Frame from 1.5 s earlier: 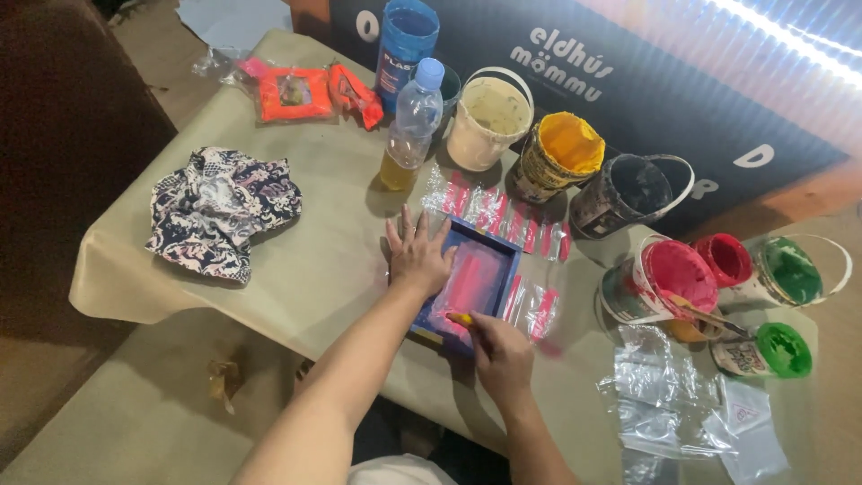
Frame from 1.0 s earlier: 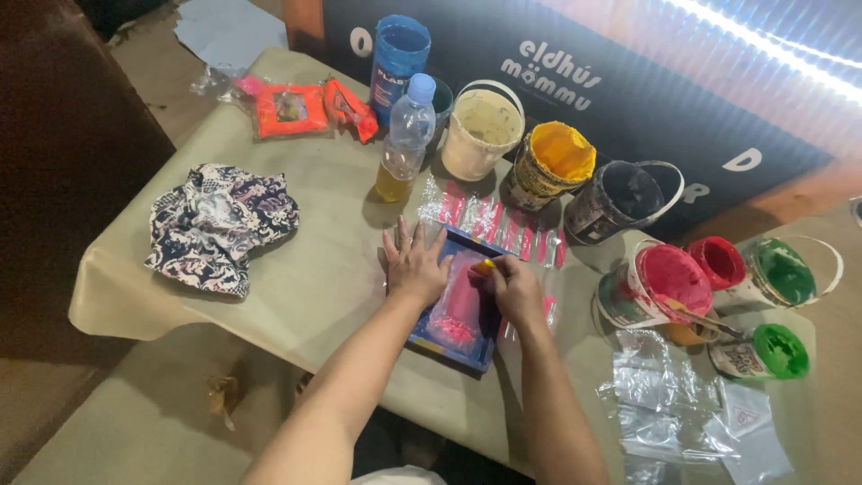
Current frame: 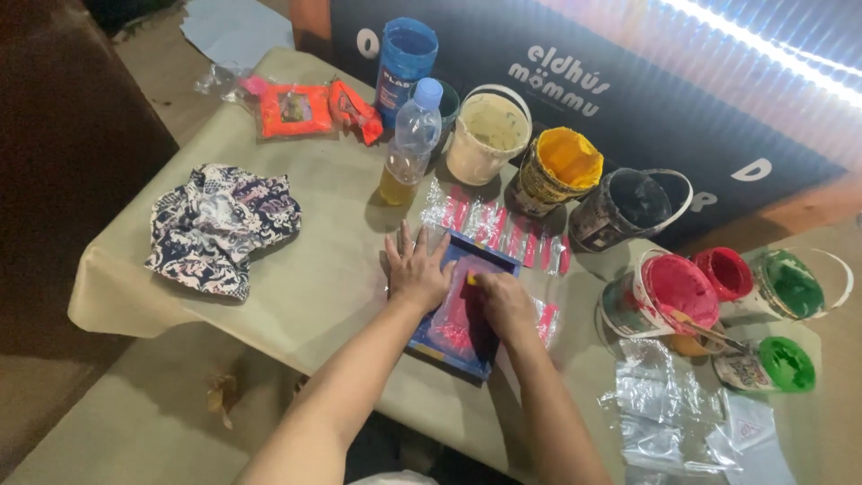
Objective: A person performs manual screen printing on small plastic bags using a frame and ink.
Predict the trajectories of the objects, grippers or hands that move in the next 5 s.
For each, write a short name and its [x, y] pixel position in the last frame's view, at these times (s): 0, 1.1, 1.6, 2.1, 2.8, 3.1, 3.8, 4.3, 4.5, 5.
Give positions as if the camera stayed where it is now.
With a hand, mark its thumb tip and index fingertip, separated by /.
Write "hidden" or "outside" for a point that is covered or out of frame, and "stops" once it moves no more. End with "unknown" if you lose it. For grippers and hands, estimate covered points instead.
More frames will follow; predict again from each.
blue screen printing frame: [461, 304] [461, 306] [462, 301] [460, 302] [466, 306] [468, 305] [486, 303] [544, 319] [483, 299] [432, 285]
yellow squeegee: [473, 282] [479, 276] [453, 326] [461, 357] [418, 342] stops
left hand: [455, 264]/[448, 238] [454, 264]/[448, 237] [455, 263]/[447, 238] [459, 255]/[438, 226] [421, 297]/[429, 271] [413, 298]/[430, 277] [411, 297]/[426, 277] [412, 291]/[416, 266] [417, 308]/[421, 292] [384, 315]/[383, 288]
right hand: [482, 292]/[475, 281] [480, 283]/[477, 273] [463, 338]/[454, 324] [464, 378]/[467, 355] [488, 355]/[508, 336] [491, 355]/[508, 334] [512, 360]/[524, 340] [570, 376]/[579, 356] [509, 353]/[521, 335] [452, 332]/[467, 317]

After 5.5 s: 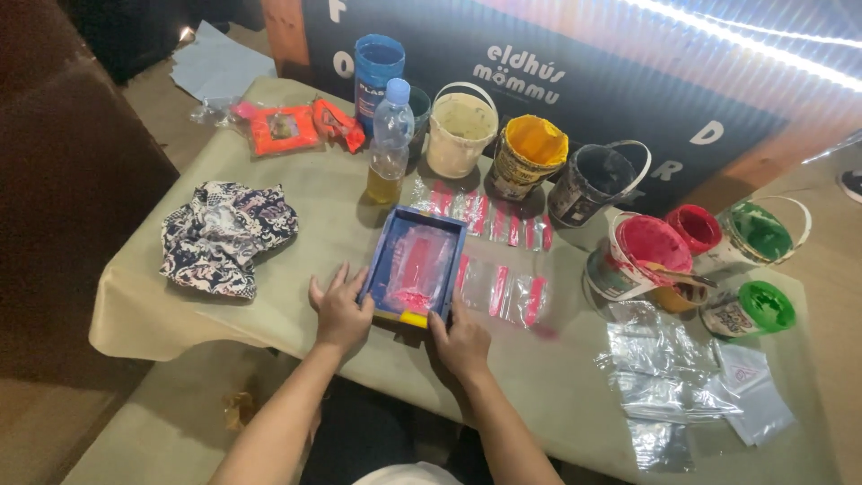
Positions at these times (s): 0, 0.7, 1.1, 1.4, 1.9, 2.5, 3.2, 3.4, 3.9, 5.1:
left hand: [368, 296]/[368, 270] [368, 295]/[371, 271] [365, 294]/[366, 271] [366, 294]/[371, 273] [367, 294]/[372, 274] [367, 293]/[371, 271] [366, 290]/[371, 271] [366, 291]/[370, 273] [367, 290]/[374, 272] [378, 274]/[376, 256]
right hand: [427, 315]/[451, 286] [433, 319]/[450, 292] [427, 330]/[438, 311] [432, 333]/[438, 320] [432, 337]/[436, 330] [431, 336]/[435, 330] [432, 335]/[434, 328] [433, 335]/[434, 327] [432, 336]/[436, 328] [413, 332]/[428, 317]

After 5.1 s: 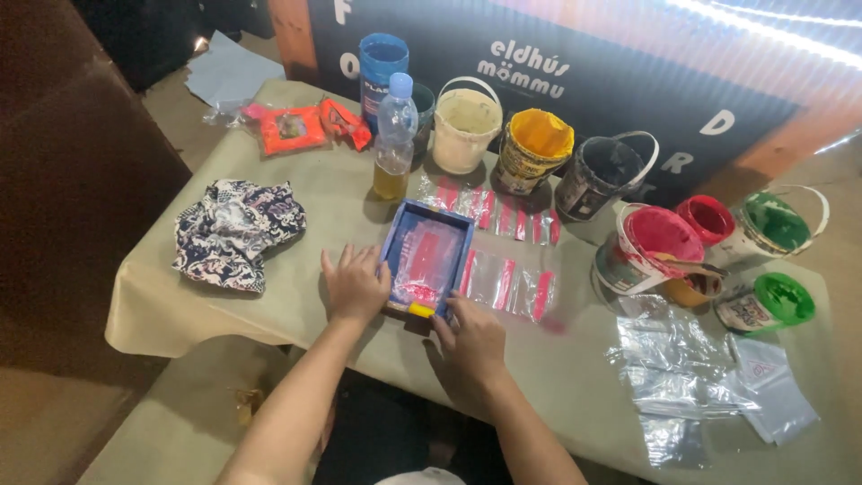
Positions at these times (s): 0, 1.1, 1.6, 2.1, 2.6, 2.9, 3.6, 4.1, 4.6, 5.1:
yellow squeegee: [422, 309] [441, 240] [418, 285] [417, 288] [425, 286] [435, 258] [429, 245] [414, 280] [428, 262] [431, 256]
left hand: [384, 266]/[382, 250] [401, 246]/[396, 220] stops
right hand: [418, 323]/[433, 307] [440, 241]/[442, 239] [417, 296]/[422, 291] [420, 300]/[424, 295] [435, 292]/[436, 291] [442, 268]/[437, 256] [438, 256]/[437, 256] [420, 276]/[423, 279] [435, 269]/[437, 269] [437, 264]/[441, 263]

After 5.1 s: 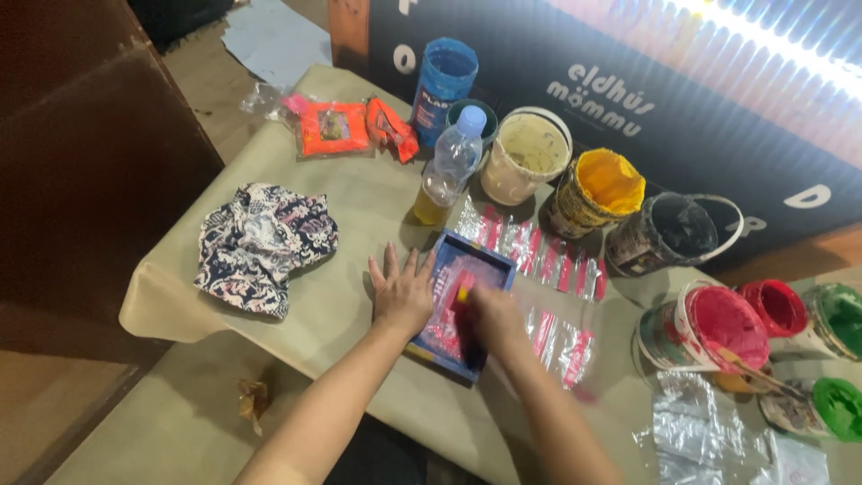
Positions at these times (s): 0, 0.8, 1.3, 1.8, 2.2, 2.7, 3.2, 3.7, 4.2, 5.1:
yellow squeegee: [463, 295] [449, 319] [447, 316] [453, 323] [456, 297] [465, 280] [485, 280] [472, 274] [442, 335] [357, 359]
left hand: [431, 281]/[433, 255] [430, 280]/[433, 254] [429, 280]/[432, 254] [429, 280]/[431, 254] [430, 280]/[432, 255] [429, 278]/[432, 253] [428, 280]/[432, 254] [430, 279]/[433, 254] [429, 279]/[432, 253] [427, 284]/[419, 273]
right hand: [468, 305]/[473, 305] [459, 329]/[464, 320] [458, 333]/[461, 323] [466, 332]/[466, 334] [462, 302]/[467, 301] [474, 289]/[476, 287] [489, 280]/[495, 285] [477, 279]/[481, 277] [448, 335]/[452, 339] [494, 357]/[513, 339]

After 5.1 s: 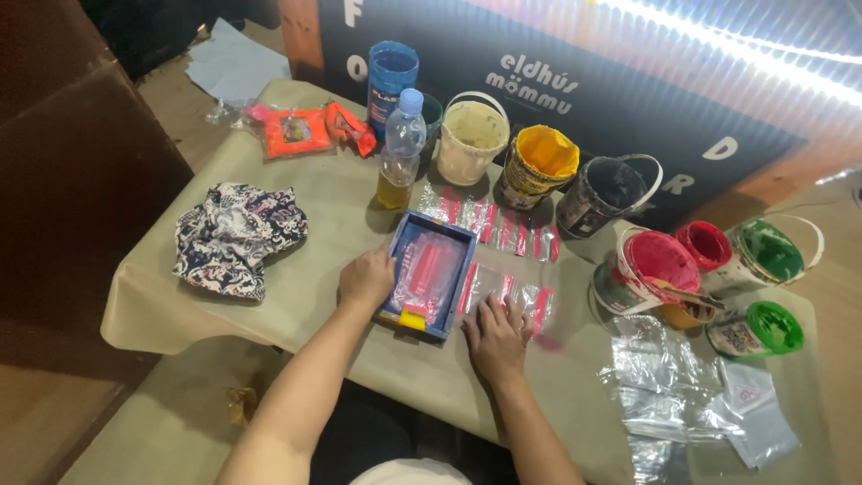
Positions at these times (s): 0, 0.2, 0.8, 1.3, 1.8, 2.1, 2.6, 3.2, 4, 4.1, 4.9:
blue screen printing frame: [426, 275] [426, 273] [428, 267] [350, 259] [325, 262] stops
clear plastic bag strip with pink stripes: [496, 294] [496, 294] [496, 294] [496, 294] [496, 294] [496, 294] [490, 288] [489, 285] [504, 293] [507, 287] [510, 257]
left hand: [396, 261]/[389, 254] [397, 259]/[390, 253] [392, 256]/[387, 249] [315, 249]/[310, 244] [344, 243]/[339, 244] [395, 261]/[394, 259] [400, 244]/[401, 250] [408, 254]/[403, 247] [418, 271]/[418, 266] [413, 271]/[414, 252] [413, 219]/[409, 235]
right hand: [464, 320]/[480, 302] [463, 321]/[475, 306] [467, 322]/[477, 307] [467, 322]/[477, 306] [558, 320]/[566, 311] [549, 316]/[559, 320] [546, 310]/[552, 314] [546, 313]/[563, 307] [561, 314]/[562, 309] [567, 309]/[568, 306] [577, 276]/[574, 280]

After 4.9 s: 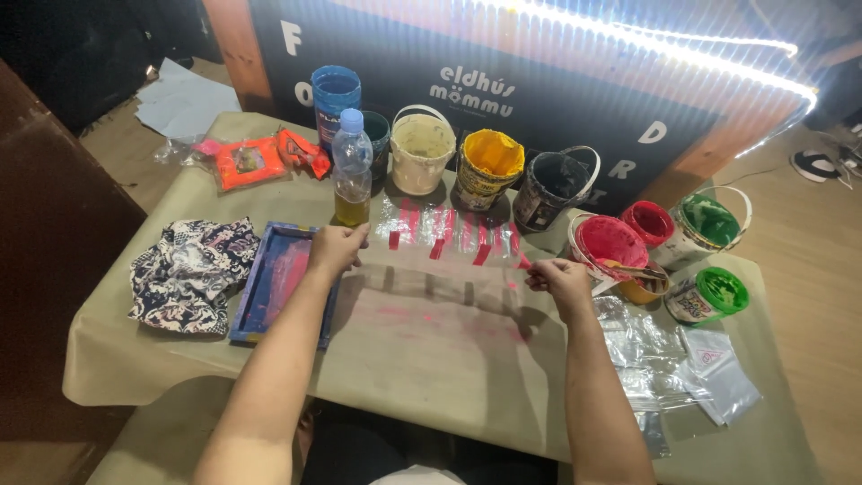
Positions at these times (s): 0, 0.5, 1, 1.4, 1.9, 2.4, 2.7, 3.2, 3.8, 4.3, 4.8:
clear plastic bag strip with pink stripes: [446, 248] [445, 256] [454, 262] [474, 249] [495, 241] [486, 250] [465, 254] [436, 240] [457, 223] [456, 224] [448, 219]
left hand: [369, 229]/[368, 245] [368, 239]/[368, 229] [404, 224]/[410, 215] [462, 217]/[470, 207] [500, 193]/[503, 182] [475, 195]/[475, 185] [444, 202]/[445, 192] [382, 218]/[381, 208] [402, 205]/[404, 200] [399, 208]/[402, 203] [381, 204]/[385, 200]
right hand: [533, 263]/[531, 268] [532, 265]/[534, 256] [504, 260]/[513, 260] [504, 263]/[510, 260] [513, 278]/[511, 278] [500, 293]/[495, 296] [494, 289]/[481, 286] [493, 255]/[486, 251] [505, 234]/[504, 230] [500, 236]/[501, 231] [477, 240]/[483, 228]

